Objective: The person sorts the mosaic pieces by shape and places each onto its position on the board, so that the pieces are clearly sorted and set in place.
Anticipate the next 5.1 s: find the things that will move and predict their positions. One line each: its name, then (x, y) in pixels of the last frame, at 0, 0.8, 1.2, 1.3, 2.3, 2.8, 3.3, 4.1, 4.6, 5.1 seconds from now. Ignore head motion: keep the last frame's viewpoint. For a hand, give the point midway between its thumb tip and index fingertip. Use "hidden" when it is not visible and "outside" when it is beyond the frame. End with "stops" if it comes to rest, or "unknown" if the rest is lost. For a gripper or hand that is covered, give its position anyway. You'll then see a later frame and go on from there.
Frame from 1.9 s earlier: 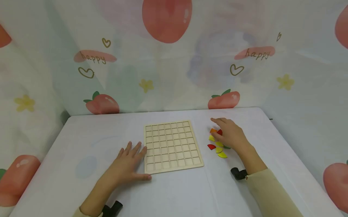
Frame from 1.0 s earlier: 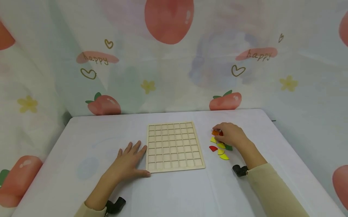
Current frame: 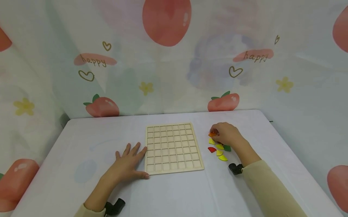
orange square mosaic piece: (212, 134) (211, 133) (209, 133) (208, 132) (187, 130) (174, 132) (165, 133) (156, 140) stops
right hand: (218, 136) (216, 134) (215, 131) (214, 130) (192, 128) (180, 130) (171, 131) (163, 137) stops

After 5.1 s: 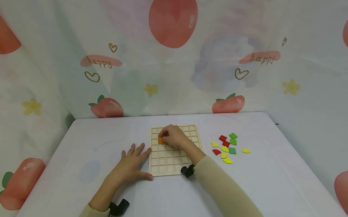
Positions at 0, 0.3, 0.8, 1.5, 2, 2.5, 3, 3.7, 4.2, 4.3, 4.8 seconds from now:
right hand: (167, 138) (167, 138) (167, 138) (174, 137) (185, 133) (201, 132) (218, 130) (229, 133) (228, 135) stops

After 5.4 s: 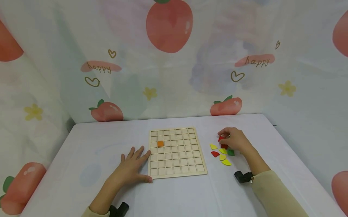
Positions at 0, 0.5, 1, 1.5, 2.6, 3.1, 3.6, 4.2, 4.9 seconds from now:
red square mosaic piece: (221, 139) (217, 138) (209, 137) (200, 136) (181, 138) (175, 138) (171, 140) (168, 142) (167, 143)
right hand: (224, 138) (221, 135) (214, 134) (205, 133) (186, 134) (180, 134) (177, 137) (173, 139) (171, 140)

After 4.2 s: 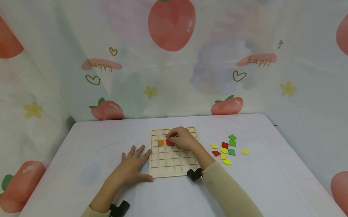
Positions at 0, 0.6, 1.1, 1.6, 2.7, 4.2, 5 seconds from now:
right hand: (174, 138) (172, 139) (172, 140) (173, 140) (186, 136) (237, 124) (239, 133)

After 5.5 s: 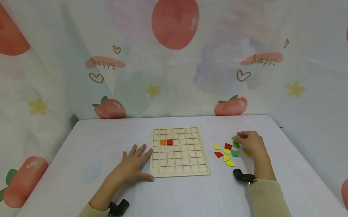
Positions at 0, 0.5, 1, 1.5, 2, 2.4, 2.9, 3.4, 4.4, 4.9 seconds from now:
light green square mosaic piece: (235, 138) (235, 139) (235, 139) (233, 138) (232, 135) (230, 134) (223, 132) (211, 133) (195, 131) (188, 134)
right hand: (242, 137) (241, 139) (240, 140) (239, 138) (238, 135) (236, 133) (228, 130) (218, 129) (202, 128) (196, 131)

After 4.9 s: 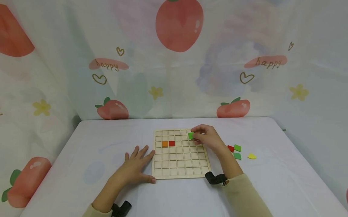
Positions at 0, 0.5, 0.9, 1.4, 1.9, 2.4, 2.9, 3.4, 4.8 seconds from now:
light green square mosaic piece: (191, 136) (187, 137) (184, 138) (181, 139) (179, 142) stops
right hand: (198, 133) (193, 134) (190, 135) (187, 137) (185, 139) (184, 140) (184, 141) (184, 141) (195, 139)

